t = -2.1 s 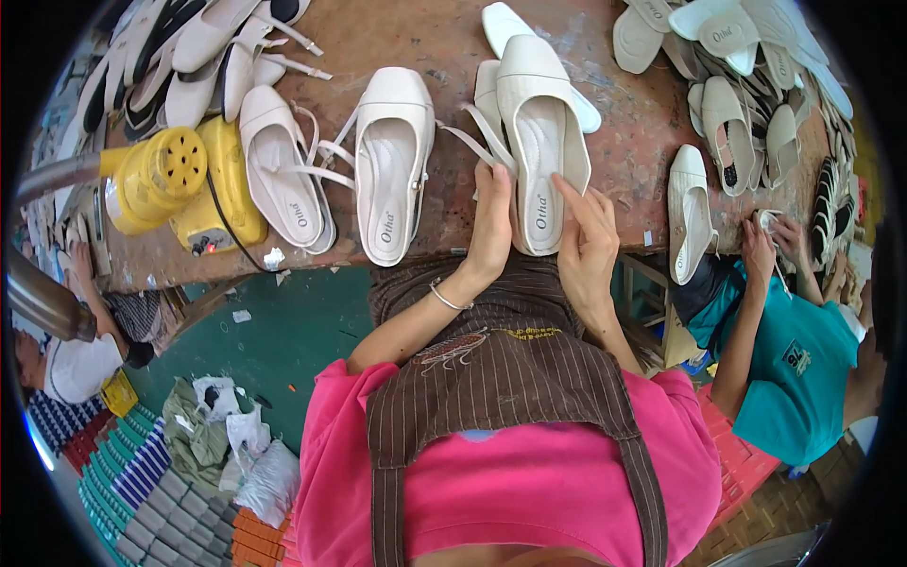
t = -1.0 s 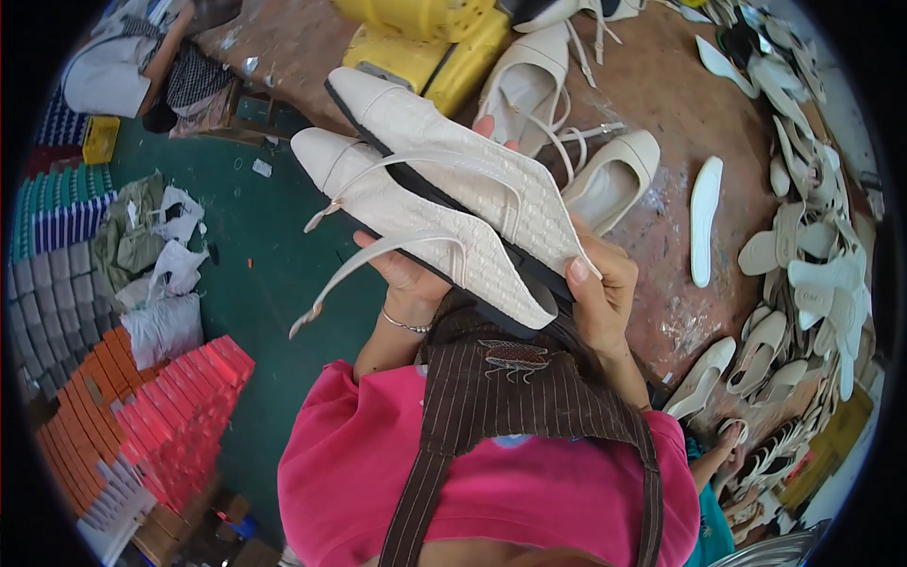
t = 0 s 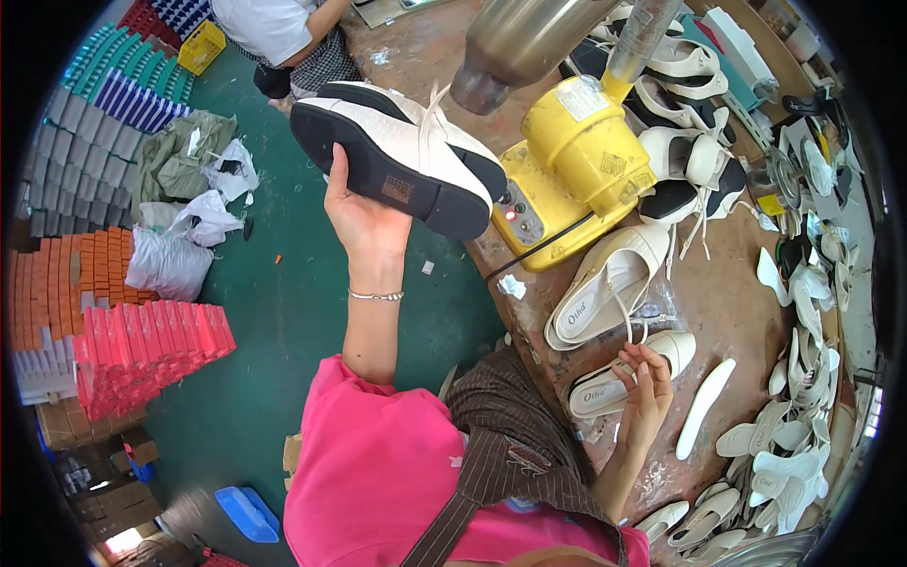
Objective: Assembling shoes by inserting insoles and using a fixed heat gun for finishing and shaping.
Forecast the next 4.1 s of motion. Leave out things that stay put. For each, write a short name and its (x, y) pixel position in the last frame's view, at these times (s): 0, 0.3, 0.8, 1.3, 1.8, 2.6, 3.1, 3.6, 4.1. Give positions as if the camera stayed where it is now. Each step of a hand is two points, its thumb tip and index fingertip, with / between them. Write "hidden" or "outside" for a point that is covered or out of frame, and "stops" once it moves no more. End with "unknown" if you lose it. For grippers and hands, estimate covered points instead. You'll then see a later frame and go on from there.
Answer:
pair of cream slingback shoes: (400, 156) (410, 136) (390, 169) (368, 181) (465, 38) hidden hidden hidden hidden
pair of cream slingback shoes: (631, 374) (631, 374) (631, 374) (631, 374) (631, 374) (637, 370) (648, 401) stops
cream slingback shoe: (662, 520) (662, 520) (662, 520) (662, 520) (662, 520) (690, 442) (707, 406) (688, 400) (688, 400)
left hand: (332, 149)/(360, 121) (339, 126)/(366, 100) (313, 169)/(346, 136) (274, 192)/(319, 154) (354, 57)/(374, 61) (614, 357)/(609, 342) (633, 395)/(623, 358) (624, 396)/(632, 367) (565, 289)/(565, 269)
right hand: (644, 364)/(641, 346) (645, 362)/(642, 345) (646, 361)/(641, 346) (656, 367)/(653, 352) (644, 409)/(647, 404) (671, 480)/(711, 465) (676, 440)/(698, 444) (631, 438)/(626, 421) (625, 440)/(618, 420)

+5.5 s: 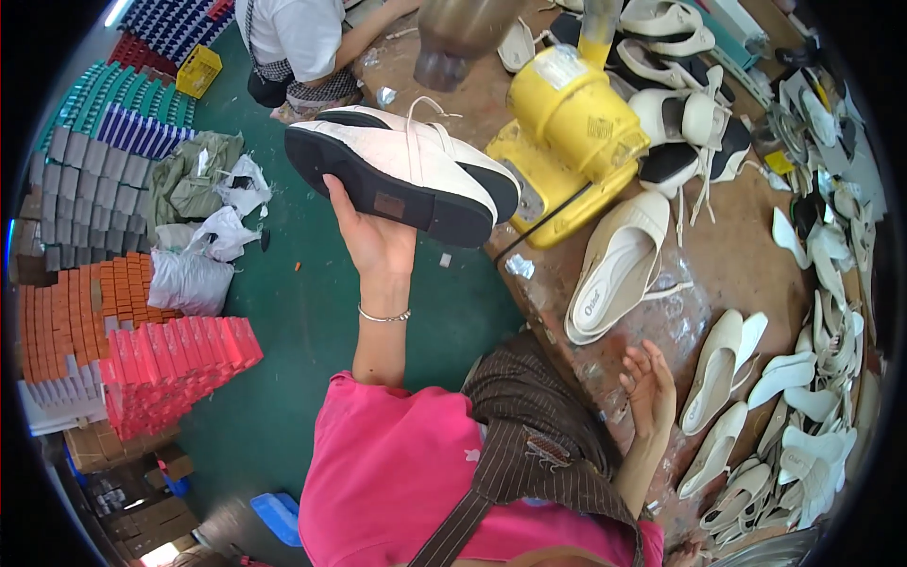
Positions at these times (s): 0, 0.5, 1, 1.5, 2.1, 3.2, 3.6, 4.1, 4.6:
pair of cream slingback shoes: (401, 173) (389, 147) (376, 167) (380, 78) hidden hidden hidden hidden hidden
cream slingback shoe: (711, 371) (711, 371) (711, 371) (711, 371) (705, 367) (646, 383) (647, 411) (614, 389) (636, 361)
left hand: (322, 178)/(357, 141) (306, 155)/(341, 119) (283, 182)/(319, 140) (318, 38)/(351, 38) (464, 262)/(465, 277) (627, 408)/(649, 371) (642, 418)/(669, 387) (654, 400)/(676, 356) (654, 413)/(669, 373)
right hand: (658, 358)/(645, 342) (658, 353)/(649, 338) (661, 352)/(654, 337) (663, 363)/(655, 347) (705, 412)/(716, 412) (649, 413)/(657, 411) (657, 415)/(664, 409) (658, 426)/(675, 418) (623, 439)/(640, 445)

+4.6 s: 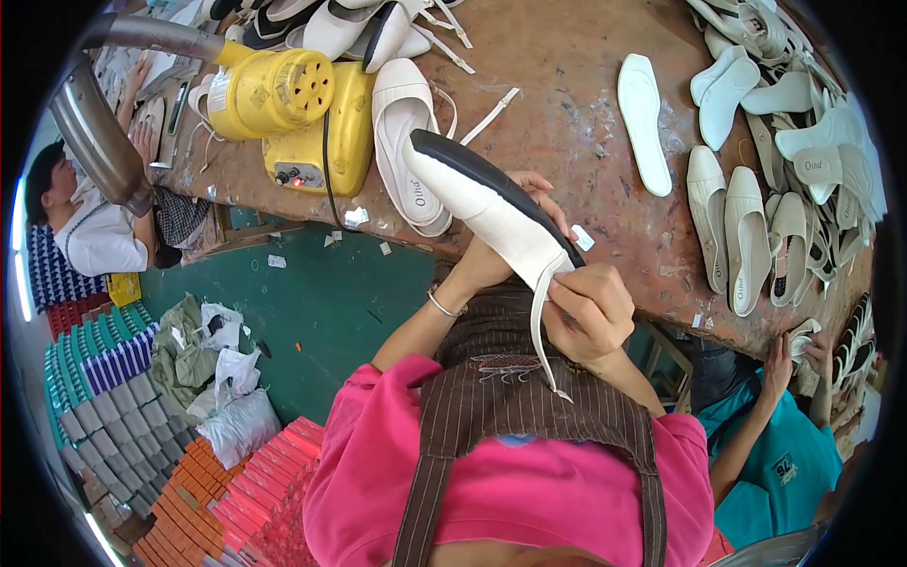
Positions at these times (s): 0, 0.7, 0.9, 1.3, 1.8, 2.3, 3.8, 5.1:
cream slingback shoe: (493, 206) (496, 209) (564, 191) (564, 196) (572, 222) (570, 211) (221, 231) (512, 202)
left hand: (556, 238)/(545, 187) (548, 241)/(545, 194) (529, 245)/(533, 176) (524, 232)/(535, 184) (539, 198)/(537, 189) (544, 212)/(538, 198) (192, 289)/(203, 260) (401, 219)/(411, 210)
right hand: (543, 289)/(553, 285) (547, 289)/(559, 285) (593, 241)/(604, 247) (602, 238)/(609, 243) (558, 304)/(554, 297) (563, 235)/(572, 210) (272, 182)/(288, 153) (599, 210)/(615, 160)

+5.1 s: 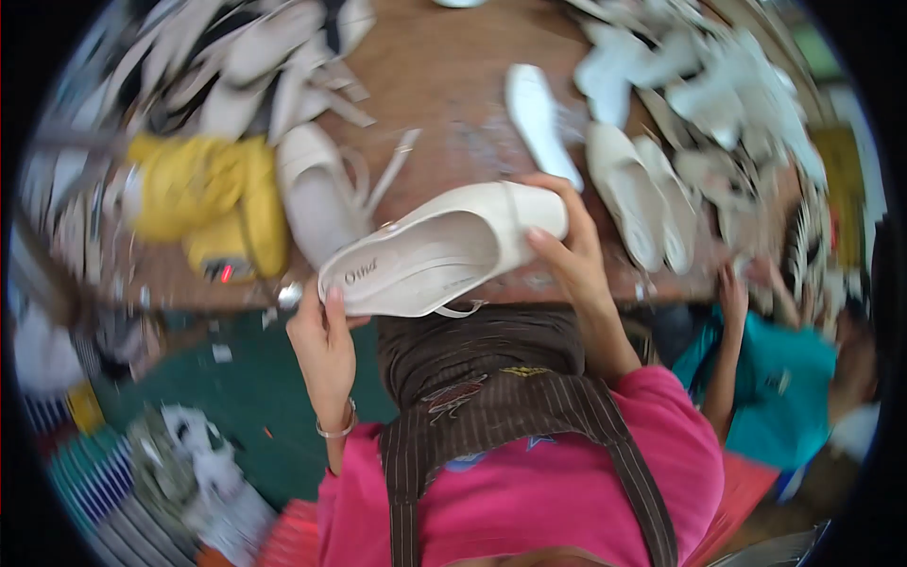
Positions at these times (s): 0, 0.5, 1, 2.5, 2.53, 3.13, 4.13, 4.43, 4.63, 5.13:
cream slingback shoe: (442, 248) (492, 255) (507, 269) (517, 26) outside outside hidden hidden hidden hidden
cream slingback shoe: (625, 194) (625, 194) (625, 194) (625, 194) (625, 194) (621, 198) (453, 225) (455, 237) (447, 232) (390, 243)
cream slingback shoe: (672, 203) (672, 203) (672, 203) (672, 203) (672, 203) (672, 203) (634, 199) (613, 209) (515, 188) (428, 228)
cream slingback shoe: hidden hidden hidden hidden hidden (718, 212) (718, 212) (718, 212) (718, 212) (664, 204)
left hand: (339, 290)/(346, 277) (410, 246)/(406, 232) (430, 241)/(425, 234) (437, 213)/(418, 165) (427, 210)/(405, 162) (357, 226)/(345, 198) (474, 249)/(457, 214) (475, 264)/(444, 219) (493, 272)/(452, 222) (394, 270)/(413, 231)
right hand: (526, 234)/(530, 181) (549, 247)/(556, 229) (511, 333)/(503, 277) (535, 80)/(537, 53) (544, 45)/(546, 20) (632, 161)/(626, 150) (639, 243)/(654, 234) (620, 232)/(613, 223) (523, 275)/(528, 258) (665, 241)/(669, 233)

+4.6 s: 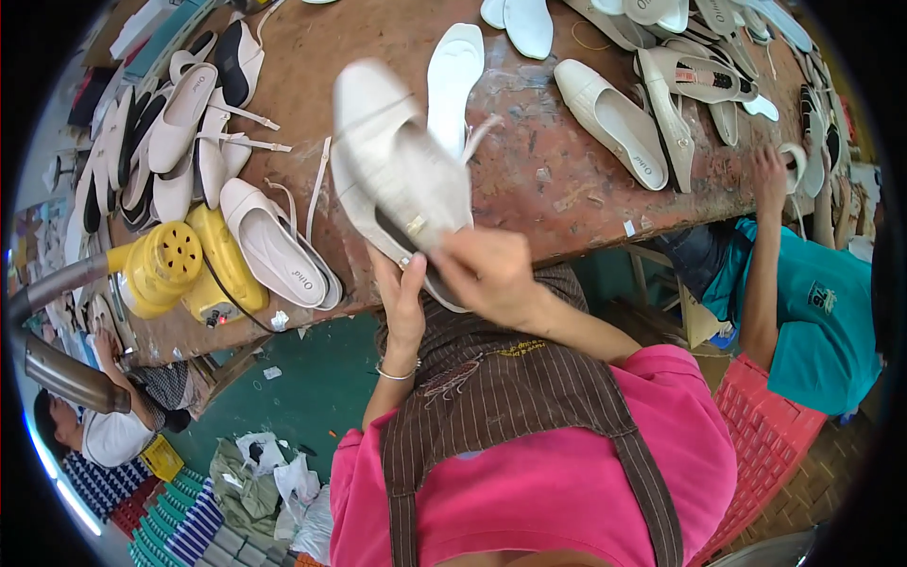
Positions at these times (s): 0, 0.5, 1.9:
cream slingback shoe: (383, 227) (336, 254) (300, 358)
cream slingback shoe: (401, 170) (362, 229) (277, 384)
cream slingback shoe: (611, 122) (609, 117) (263, 405)
left hand: (417, 259)/(377, 218) (330, 285)/(352, 236) (269, 406)/(285, 367)
right hand: (440, 256)/(437, 237) (637, 159)/(639, 148) (359, 452)/(327, 450)

